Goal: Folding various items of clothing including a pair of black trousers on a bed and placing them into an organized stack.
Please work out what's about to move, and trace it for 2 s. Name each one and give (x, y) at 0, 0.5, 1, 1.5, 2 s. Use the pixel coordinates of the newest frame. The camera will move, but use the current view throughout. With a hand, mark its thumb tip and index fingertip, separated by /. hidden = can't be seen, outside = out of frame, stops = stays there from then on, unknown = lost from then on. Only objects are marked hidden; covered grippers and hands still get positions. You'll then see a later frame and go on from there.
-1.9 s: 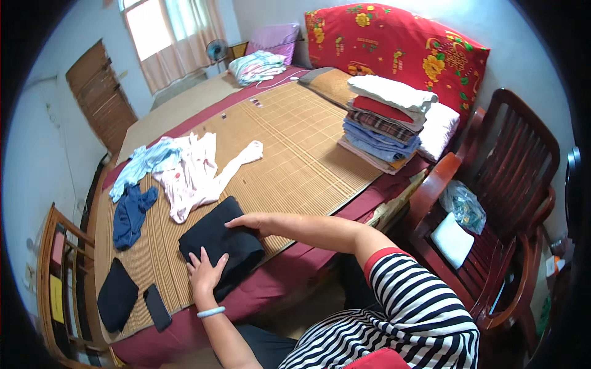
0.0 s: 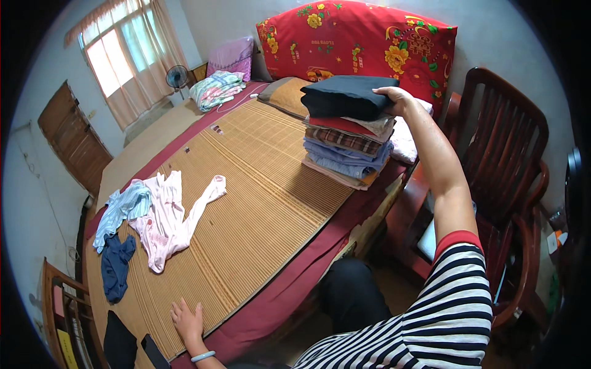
folded black trousers: (347, 96) (347, 97) (351, 97) (349, 98) (335, 108)
right hand: (372, 88)/(370, 93) (372, 98)/(385, 90) (341, 71)/(355, 66) (351, 59)/(364, 56) (324, 110)/(336, 95)

